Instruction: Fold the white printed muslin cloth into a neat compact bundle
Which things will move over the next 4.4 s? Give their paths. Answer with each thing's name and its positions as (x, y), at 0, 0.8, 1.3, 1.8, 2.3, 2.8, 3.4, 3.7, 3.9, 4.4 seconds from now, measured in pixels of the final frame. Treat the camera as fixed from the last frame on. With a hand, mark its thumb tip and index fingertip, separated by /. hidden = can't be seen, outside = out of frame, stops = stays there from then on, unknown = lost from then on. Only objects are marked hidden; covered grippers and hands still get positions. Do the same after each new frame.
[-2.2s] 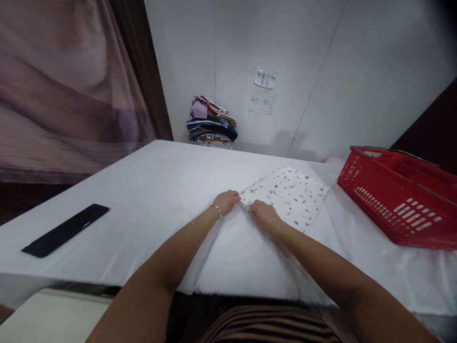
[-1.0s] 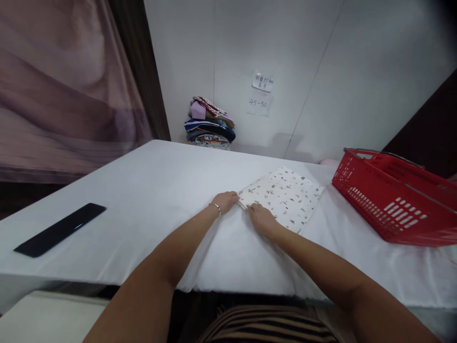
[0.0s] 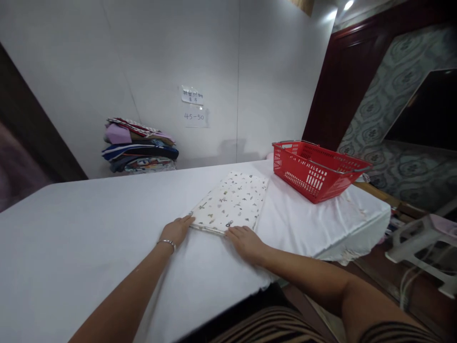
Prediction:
left hand: (183, 227)/(194, 219) (185, 228)/(195, 216) (236, 236)/(238, 235) (244, 238)/(245, 239) (249, 240)/(249, 242) (248, 240)/(250, 240) (249, 249)/(252, 243) (243, 246)/(246, 244) (213, 232)/(216, 226) (186, 224)/(189, 219)
right hand: (234, 242)/(224, 234) (250, 243)/(243, 239) (250, 238)/(244, 239) (259, 240)/(253, 240) (259, 245)/(253, 243) (255, 244)/(250, 243) (258, 237)/(252, 237) (247, 241)/(239, 236) (246, 247)/(239, 241) (248, 248)/(239, 242)

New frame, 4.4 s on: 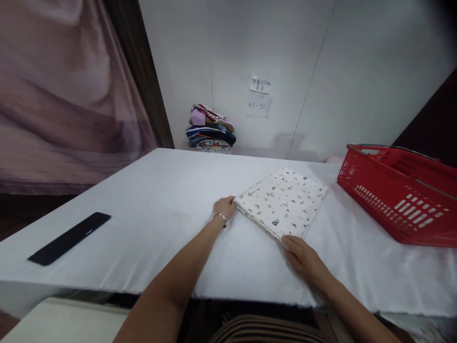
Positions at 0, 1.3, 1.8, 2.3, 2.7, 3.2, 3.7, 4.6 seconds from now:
white printed muslin cloth: (284, 201) (279, 201) (273, 196) (266, 199) (269, 202) (270, 200) (265, 198) (253, 203)
left hand: (234, 203)/(236, 199) (229, 202)/(230, 197) (225, 188)/(225, 184) (221, 197)/(223, 191) (235, 242)/(250, 233) (262, 247)/(264, 242) (252, 243)/(263, 238) unknown
right hand: (290, 252)/(280, 240) (287, 249)/(276, 240) (270, 235)/(266, 235) (246, 243)/(243, 238) (263, 251)/(254, 238) (299, 221)/(289, 216) (304, 216)/(293, 211) (318, 194)/(320, 196)

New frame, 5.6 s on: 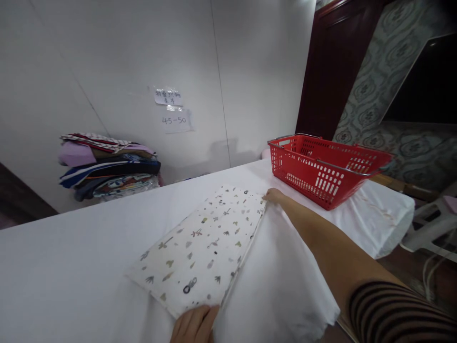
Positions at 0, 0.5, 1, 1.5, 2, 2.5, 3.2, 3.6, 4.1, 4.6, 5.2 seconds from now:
white printed muslin cloth: (203, 245) (207, 246) (226, 264) (225, 268) stops
right hand: (263, 199)/(266, 198) (268, 200)/(268, 198) (300, 234)/(297, 231) (268, 260)/(260, 240) (253, 250)/(246, 233) (225, 227)/(225, 215) (228, 216)/(228, 204) (241, 210)/(242, 200) (245, 223)/(244, 210) (242, 250)/(238, 231) (222, 288)/(218, 257)

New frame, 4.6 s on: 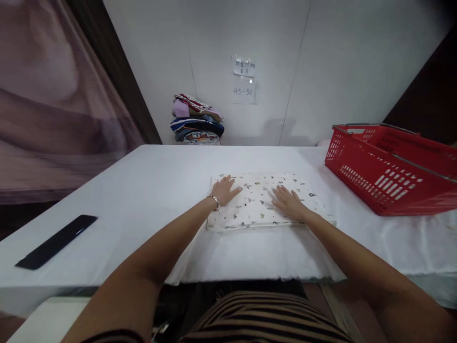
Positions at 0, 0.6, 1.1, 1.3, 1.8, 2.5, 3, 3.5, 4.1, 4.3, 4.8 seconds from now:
left hand: (241, 189)/(234, 180) (237, 216)/(232, 201) (230, 227)/(230, 223) (230, 229)/(231, 228) (230, 227)/(230, 229) (232, 228)/(235, 225) stops
right hand: (273, 201)/(272, 190) (254, 213)/(254, 199) (248, 225)/(243, 220) (246, 227)/(242, 226) (246, 225)/(244, 228) (282, 224)/(274, 221) (304, 221)/(297, 218) (301, 219)/(297, 220) (323, 220)/(316, 216) (322, 219)/(315, 216) (316, 218)/(314, 219)

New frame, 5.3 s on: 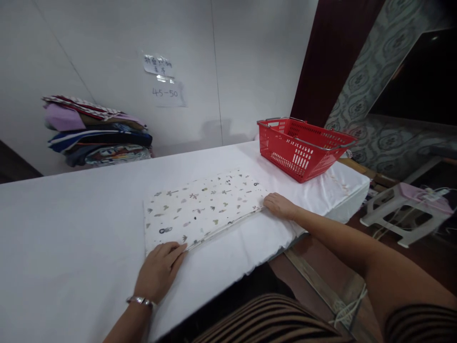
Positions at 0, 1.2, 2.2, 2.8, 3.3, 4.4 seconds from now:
left hand: (185, 254)/(187, 247) (185, 254)/(188, 248) (207, 238)/(209, 234) (206, 239)/(209, 235) (205, 241)/(211, 237) (149, 238)/(143, 238)
right hand: (266, 206)/(265, 208) (258, 210)/(255, 211) (254, 214)/(249, 213) (273, 194)/(273, 199) (269, 197)/(271, 199) (194, 211)/(192, 196)

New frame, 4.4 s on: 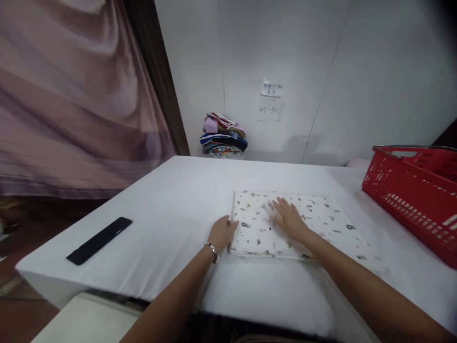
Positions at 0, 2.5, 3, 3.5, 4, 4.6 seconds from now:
white printed muslin cloth: (294, 226) (308, 219) (317, 224) (316, 223) (294, 220) (286, 228)
left hand: (236, 221)/(231, 217) (297, 190)/(286, 191) (346, 220)/(336, 214) unknown
right hand: (272, 217)/(272, 203) (297, 188)/(286, 186) (342, 202)/(322, 205) (337, 204)/(322, 206) (328, 199)/(322, 196) (335, 206)/(337, 201)

